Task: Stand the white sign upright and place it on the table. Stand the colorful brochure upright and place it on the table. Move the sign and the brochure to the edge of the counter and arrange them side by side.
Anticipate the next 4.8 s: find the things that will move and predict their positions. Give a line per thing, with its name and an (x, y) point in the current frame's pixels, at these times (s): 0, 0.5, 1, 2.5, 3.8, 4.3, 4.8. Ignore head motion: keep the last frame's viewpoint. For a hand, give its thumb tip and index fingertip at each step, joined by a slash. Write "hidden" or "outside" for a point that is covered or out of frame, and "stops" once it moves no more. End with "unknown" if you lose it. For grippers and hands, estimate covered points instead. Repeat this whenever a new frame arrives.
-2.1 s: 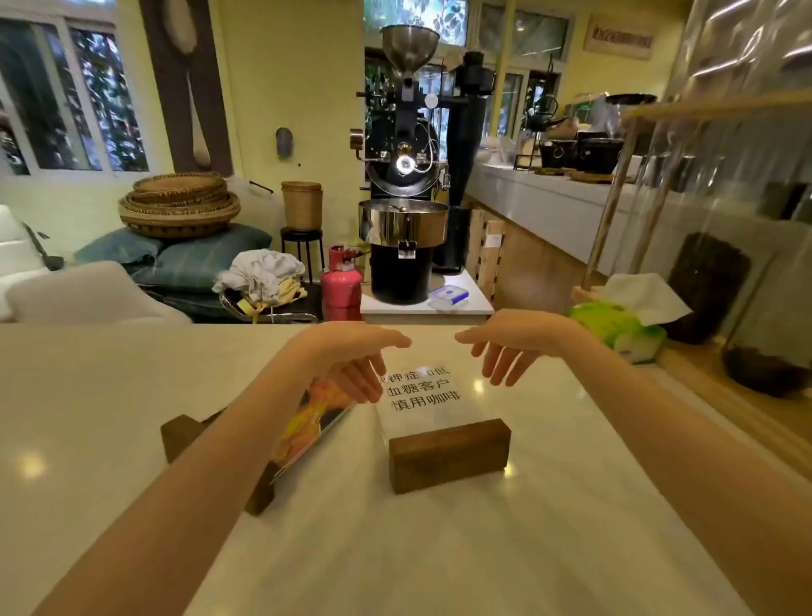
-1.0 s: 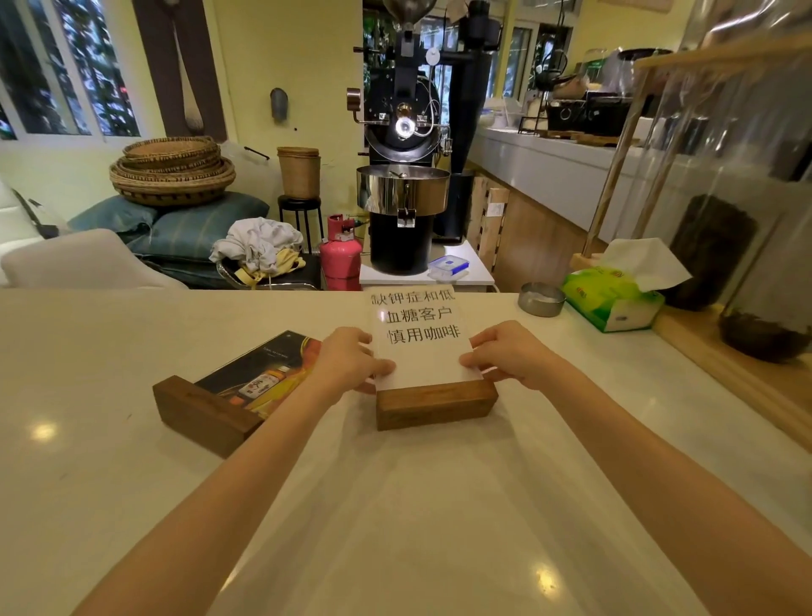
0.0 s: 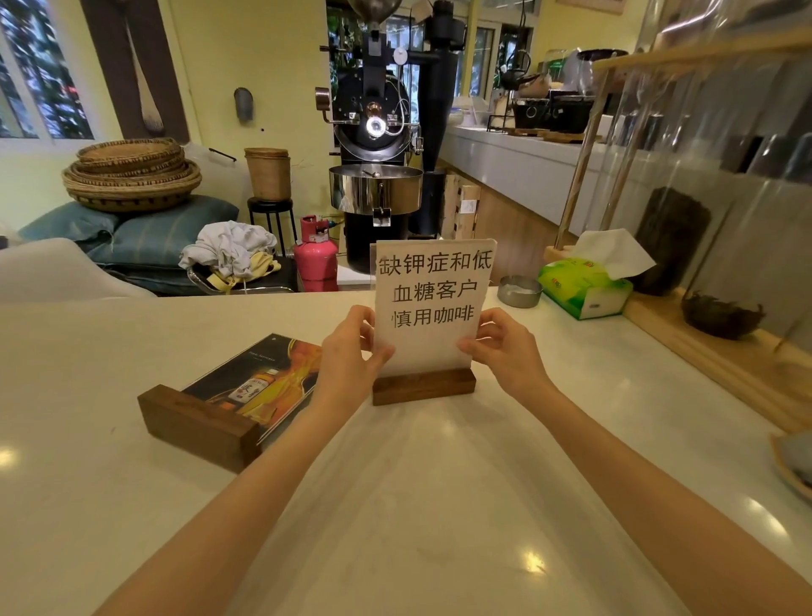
white text sign with wooden base: (430, 324) (431, 322) (431, 322) (431, 322) (431, 322) (433, 323) (491, 324)
colorful brochure with wooden base: (244, 396) (244, 396) (212, 400) (217, 323) (233, 336) (242, 334) (337, 303)
left hand: (393, 343)/(381, 324) (376, 350)/(370, 337) (248, 364)/(233, 350) (250, 337)/(239, 304) (300, 371)/(241, 304) (301, 372)/(235, 300) (371, 348)/(317, 280)
right hand: (459, 340)/(469, 324) (450, 325)/(454, 323) (302, 389)/(306, 405) (309, 347)/(321, 326) (464, 348)/(475, 328) (457, 344)/(451, 313) (514, 348)/(506, 321)

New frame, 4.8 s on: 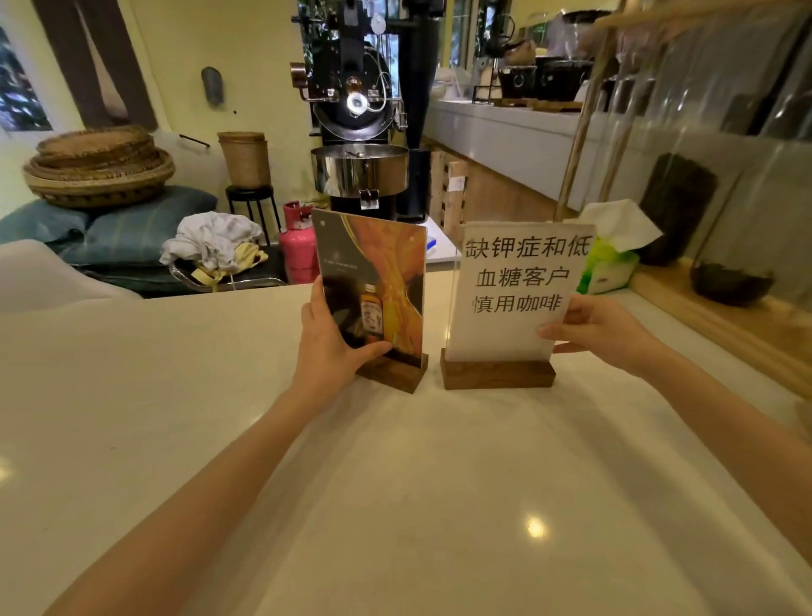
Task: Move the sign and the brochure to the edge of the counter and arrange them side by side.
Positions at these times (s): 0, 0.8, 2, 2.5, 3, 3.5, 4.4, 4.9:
white text sign with wooden base: (515, 309) (697, 307) (794, 316) (793, 316) outside (806, 309) stops
colorful brochure with wooden base: (374, 300) (551, 272) (670, 266) (691, 262) (694, 264) (709, 252) (708, 250) (706, 243)
left hand: (391, 340)/(329, 271) (558, 313)/(508, 247) (656, 313)/(625, 237) (676, 306)/(658, 233) (678, 313)/(655, 266) (681, 310)/(670, 303) (680, 313)/(658, 291) (681, 316)/(655, 294)
right hand: (541, 333)/(529, 304) (720, 340)/(715, 314) outside outside outside (738, 207)/(743, 208) (742, 211)/(745, 212) (770, 185)/(780, 220)

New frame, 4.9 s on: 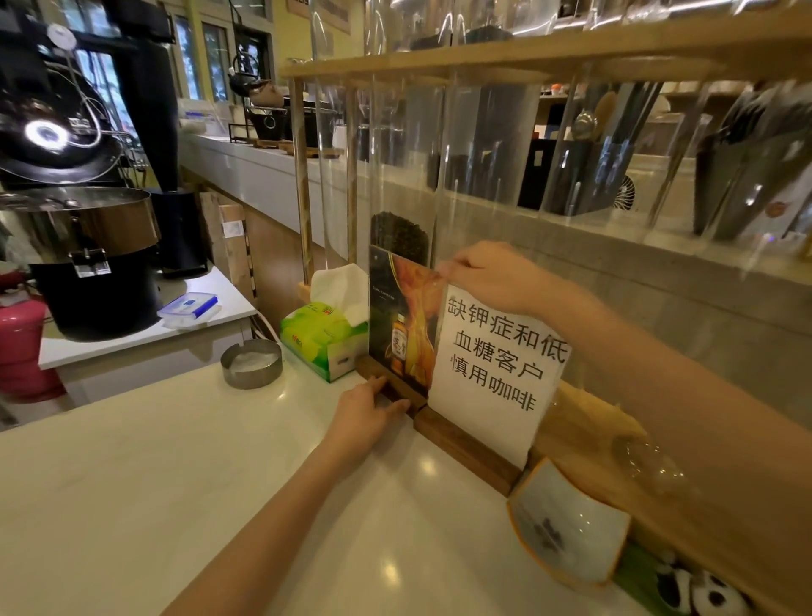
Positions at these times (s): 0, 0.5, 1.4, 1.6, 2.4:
left hand: (410, 400)/(388, 372) (435, 427)/(436, 400) (445, 425)/(445, 399) (444, 423)/(444, 398) (439, 446)/(442, 400)
right hand: (438, 263)/(458, 294) (486, 307)/(489, 297) (490, 303)/(493, 298) (490, 304)/(494, 299) (482, 299)/(490, 249)

